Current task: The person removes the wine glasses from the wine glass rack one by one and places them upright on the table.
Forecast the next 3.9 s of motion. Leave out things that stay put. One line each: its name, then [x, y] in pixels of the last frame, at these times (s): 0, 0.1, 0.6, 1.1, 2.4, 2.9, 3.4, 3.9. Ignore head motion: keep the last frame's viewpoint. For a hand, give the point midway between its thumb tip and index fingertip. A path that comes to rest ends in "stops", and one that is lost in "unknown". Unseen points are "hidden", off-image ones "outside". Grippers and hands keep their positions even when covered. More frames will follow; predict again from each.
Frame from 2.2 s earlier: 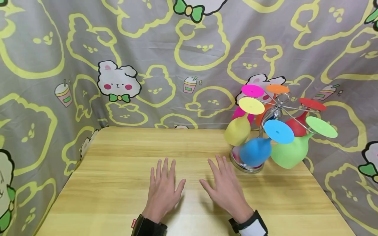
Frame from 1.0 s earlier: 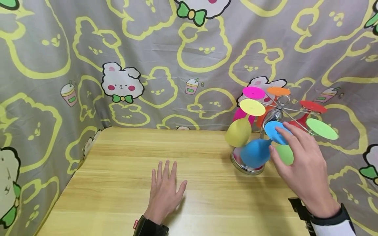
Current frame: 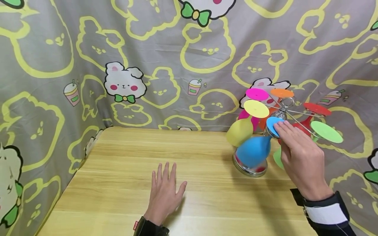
blue plastic wine glass: [259, 147] [257, 147] [260, 143] [271, 145] [242, 166] [217, 161] [197, 168] [197, 168]
right hand: [282, 133] [281, 131] [284, 125] [297, 124] [256, 168] [223, 175] [204, 179] [202, 179]

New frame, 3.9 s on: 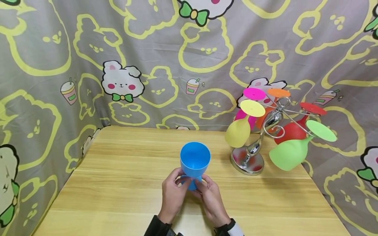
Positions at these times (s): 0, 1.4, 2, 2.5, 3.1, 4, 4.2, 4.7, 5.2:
blue plastic wine glass: [195, 167] [179, 160] [154, 156] [132, 161] [115, 148] [106, 137] stops
left hand: [195, 174] [183, 170] [157, 167] [137, 170] [121, 159] [111, 148] [112, 147] [109, 151] [136, 154]
right hand: [199, 177] [201, 171] [221, 177] [224, 184] [223, 185] unknown

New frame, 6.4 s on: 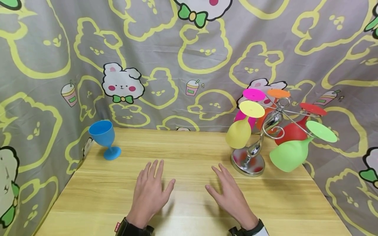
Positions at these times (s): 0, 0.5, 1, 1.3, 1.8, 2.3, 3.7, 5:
green plastic wine glass: [294, 152] [294, 152] [294, 152] [294, 152] [296, 154] [290, 147] [288, 161] [208, 167]
right hand: [213, 177] [238, 169] [331, 138] [332, 133] [328, 133] [325, 127] [332, 152] [214, 179]

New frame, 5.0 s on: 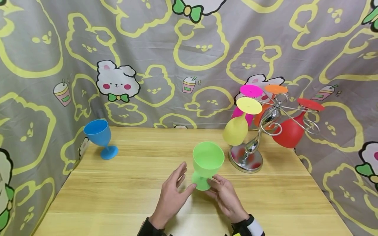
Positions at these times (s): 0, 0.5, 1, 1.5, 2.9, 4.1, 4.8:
green plastic wine glass: [206, 165] [195, 171] [192, 172] [188, 170] [165, 162] [131, 147] [124, 136]
left hand: [194, 174] [199, 179] [195, 179] [193, 177] [167, 171] [137, 156] [131, 145]
right hand: [212, 177] [201, 182] [199, 183] [197, 183] [231, 181] [233, 184] [234, 184]

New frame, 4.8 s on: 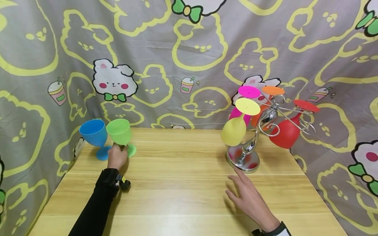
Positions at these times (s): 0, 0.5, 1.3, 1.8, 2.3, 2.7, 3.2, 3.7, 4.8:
left hand: [128, 145] [127, 146] [129, 159] [153, 165] [167, 170] [168, 172] [166, 174] [168, 176] [172, 179]
right hand: [232, 184] [231, 185] [228, 181] [218, 173] [210, 170] [206, 170] [220, 158] [246, 119] [246, 105]

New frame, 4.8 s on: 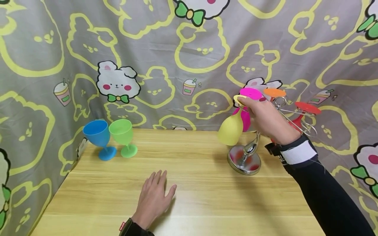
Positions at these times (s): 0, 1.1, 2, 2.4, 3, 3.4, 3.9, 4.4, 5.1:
yellow plastic wine glass: [233, 125] [240, 141] [195, 181] [188, 172] [188, 166] [186, 167] [178, 164] [153, 165] [104, 164]
left hand: [173, 180] [176, 182] [185, 179] [192, 176] [193, 176] [191, 176] [185, 174] [159, 174] [114, 175]
right hand: [247, 107] [258, 114] [220, 166] [204, 176] [195, 180] [193, 180] [196, 177] [209, 176] [227, 180]

